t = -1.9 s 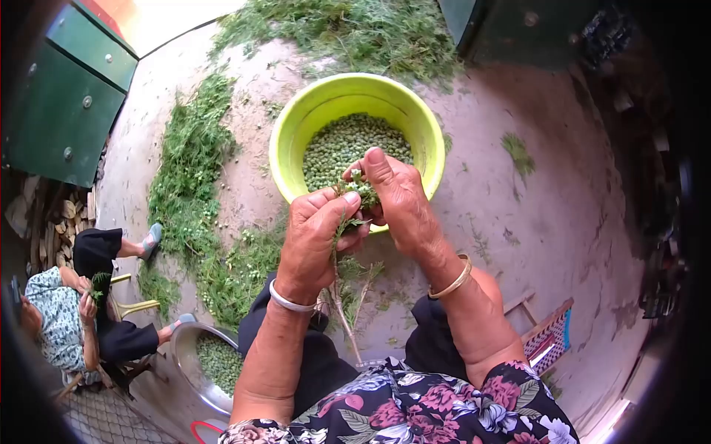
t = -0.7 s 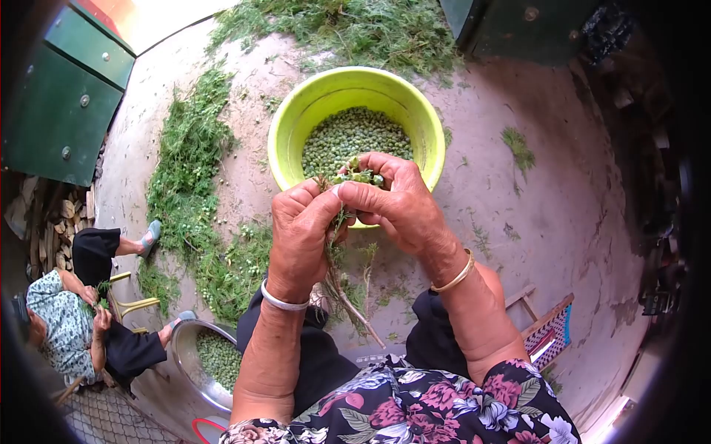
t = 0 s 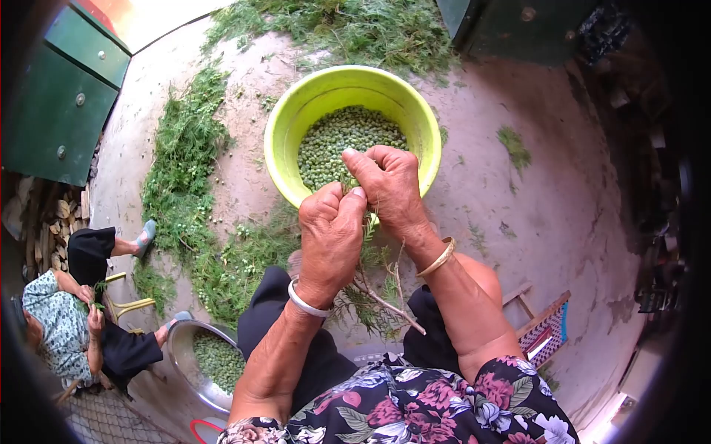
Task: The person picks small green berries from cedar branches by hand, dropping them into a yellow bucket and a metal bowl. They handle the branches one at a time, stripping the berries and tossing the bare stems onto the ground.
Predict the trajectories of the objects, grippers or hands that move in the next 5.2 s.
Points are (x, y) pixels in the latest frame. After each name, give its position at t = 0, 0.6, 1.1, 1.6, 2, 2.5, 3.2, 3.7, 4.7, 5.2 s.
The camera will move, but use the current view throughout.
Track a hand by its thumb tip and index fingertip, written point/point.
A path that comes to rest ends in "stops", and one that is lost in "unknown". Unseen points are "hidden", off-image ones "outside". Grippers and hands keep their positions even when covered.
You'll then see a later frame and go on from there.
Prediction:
cedar sprig with green berries: (364, 253) (310, 260) (332, 232) (358, 239) (341, 248) (339, 243) (354, 235) (367, 243) (268, 225) (283, 213)
left hand: (359, 191)/(363, 213) (297, 186)/(309, 210) (322, 166)/(340, 185) (353, 181)/(361, 186) (339, 196)/(353, 215) (349, 193)/(355, 205) (358, 200)/(342, 216) (372, 215)/(347, 231) (214, 160)/(211, 171) (240, 152)/(240, 161)
right hand: (349, 155)/(358, 180) (409, 88)/(410, 93) (349, 172)/(339, 152) (366, 163)/(361, 154) (431, 95)/(426, 81) (347, 185)/(340, 171) (356, 189)/(355, 187) (412, 124)/(415, 119) (328, 228)/(308, 230) (341, 198)/(329, 209)

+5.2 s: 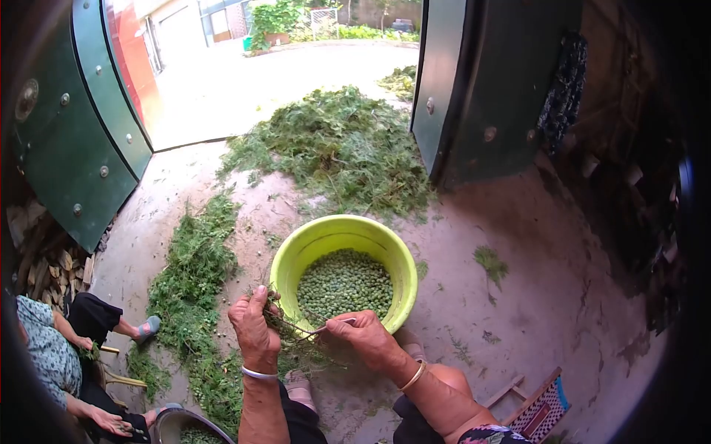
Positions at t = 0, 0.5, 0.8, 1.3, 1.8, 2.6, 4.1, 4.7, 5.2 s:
cedar sprig with green berries: (291, 331) (298, 338) (306, 332) (303, 316) (360, 270) (343, 293) (351, 328) (339, 339) (338, 349)
left hand: (264, 288)/(264, 294) (280, 293)/(282, 298) (294, 295)/(295, 297) (301, 292)/(286, 278) (273, 289)/(271, 285) (311, 315)/(303, 308) (336, 322)/(330, 311) (328, 321)/(327, 318) (331, 315)/(333, 318)
right hand: (329, 324)/(322, 331) (322, 340)/(327, 330) (322, 342)/(334, 337) (321, 337)/(334, 333) (372, 281)/(368, 295) (354, 307)/(377, 314) (338, 331)/(347, 331) (336, 325)/(349, 334) (332, 329)/(348, 337)

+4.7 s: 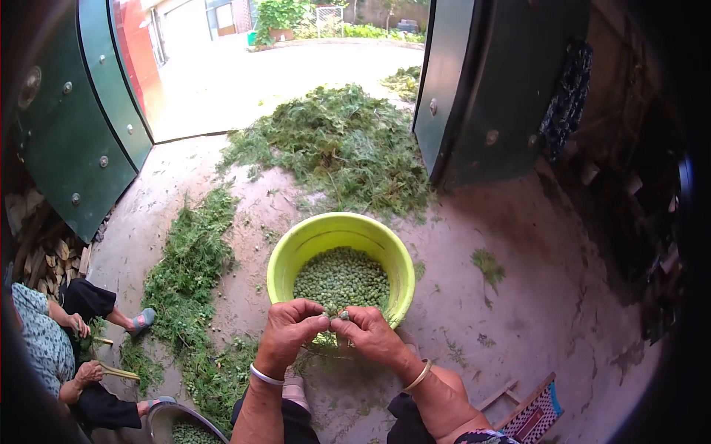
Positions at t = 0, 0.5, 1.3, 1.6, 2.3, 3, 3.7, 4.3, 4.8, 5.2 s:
cedar sprig with green berries: (337, 336) (335, 347) (334, 349) (335, 346) (339, 341) (340, 352) (341, 354) (350, 350) (345, 351) (339, 346)
left hand: (326, 318)/(325, 315) (329, 313)/(331, 315) (323, 313)/(325, 309) (331, 312)/(326, 308) (281, 286)/(294, 279) (340, 312)/(336, 305) (331, 307)/(333, 311) (338, 308)/(343, 304) (333, 310)/(334, 313) (329, 298)/(330, 309)
right hand: (333, 323)/(346, 332) (329, 326)/(345, 335) (335, 320)/(337, 330) (336, 316)/(342, 325) (350, 306)/(347, 319) (338, 326)/(343, 331) (344, 320)/(340, 330) (347, 321)/(349, 329) (342, 323)/(349, 329) (339, 319)/(342, 325)

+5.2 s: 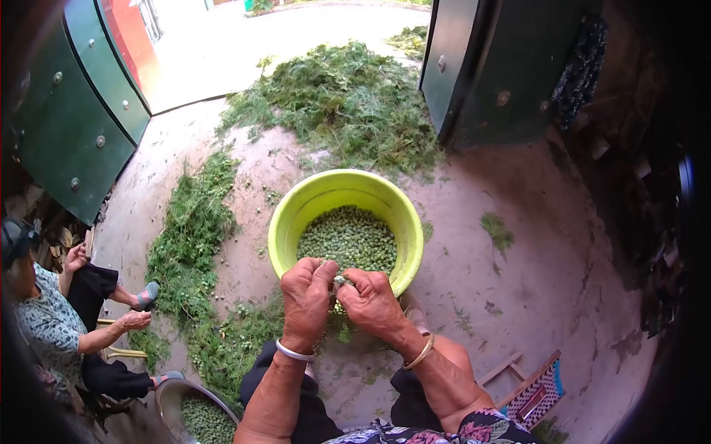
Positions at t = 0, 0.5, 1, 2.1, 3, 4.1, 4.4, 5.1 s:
cedar sprig with green berries: (342, 316) (348, 315) (350, 310) (348, 271) (337, 268) (323, 268) (322, 271) (299, 266)
left hand: (332, 263)/(333, 275) (281, 216)/(293, 210) (357, 276)/(351, 271) (368, 288)/(361, 268) (353, 295)/(353, 279) (333, 292)/(317, 276) (331, 290)/(324, 281) (282, 264)/(292, 261)
right hand: (342, 286)/(346, 292) (352, 281)/(365, 290) (353, 280)/(358, 287) (401, 230)/(378, 239) (374, 255)/(375, 255) (357, 264)/(360, 258) (378, 238)/(376, 245) (363, 252)/(359, 249)

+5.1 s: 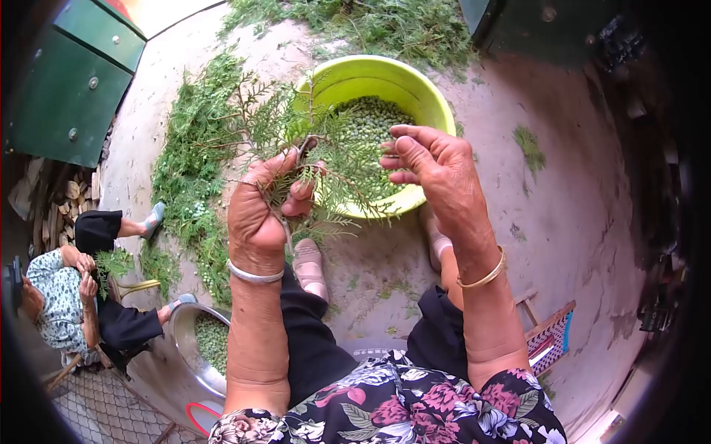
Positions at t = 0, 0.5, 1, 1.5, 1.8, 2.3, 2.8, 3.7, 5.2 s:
cedar sprig with green berries: (306, 155) (306, 159) (320, 171) (272, 170) (275, 163) (288, 160) (297, 161) (290, 165) (376, 261)
left hand: (281, 154)/(296, 150) (316, 164)/(311, 150) (329, 155)/(336, 144) (273, 163)/(262, 140) (259, 146)/(272, 137) (313, 154)/(326, 143) (313, 155)/(325, 148) (305, 153)/(311, 149) (268, 258)/(248, 236)
right hand: (396, 137)/(389, 135) (382, 142)/(372, 154) (356, 177)/(354, 187) (391, 127)/(380, 114) (364, 163)/(365, 142) (340, 187)/(361, 159) (356, 181)/(363, 173) (346, 186)/(351, 170) (373, 267)/(384, 284)

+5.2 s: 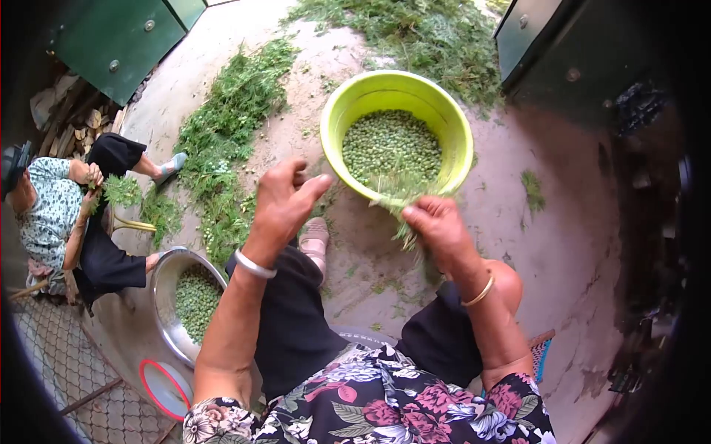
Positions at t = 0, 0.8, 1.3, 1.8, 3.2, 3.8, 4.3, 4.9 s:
leafy forked cedar branch: hidden hidden (244, 249) (246, 239) (354, 185) (371, 213) (400, 128) hidden
left hand: (324, 178)/(306, 162) (254, 238)/(256, 236) (255, 262)/(251, 261) (245, 251)/(246, 248) (329, 146)/(344, 136) (345, 169)/(338, 147) (300, 150)/(296, 145) (317, 156)/(313, 152)
right hand: (405, 210)/(411, 227) (401, 208)/(399, 205) (376, 269)/(378, 265) (366, 269)/(367, 262) (446, 174)/(448, 161) (415, 222)/(430, 241) (484, 147)/(466, 160) (438, 169)/(429, 177)

